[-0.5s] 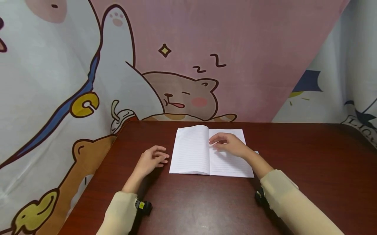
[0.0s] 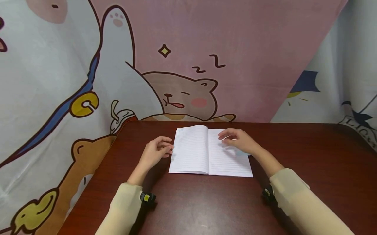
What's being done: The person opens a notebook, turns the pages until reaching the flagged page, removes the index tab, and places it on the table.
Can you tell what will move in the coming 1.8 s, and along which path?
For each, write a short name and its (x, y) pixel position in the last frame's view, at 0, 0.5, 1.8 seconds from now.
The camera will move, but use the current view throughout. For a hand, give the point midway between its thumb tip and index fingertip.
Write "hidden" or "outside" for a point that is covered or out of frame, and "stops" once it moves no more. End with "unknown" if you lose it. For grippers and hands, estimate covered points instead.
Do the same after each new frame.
left hand: (176, 144) (190, 140) (216, 152)
right hand: (225, 139) (242, 136) (253, 153)

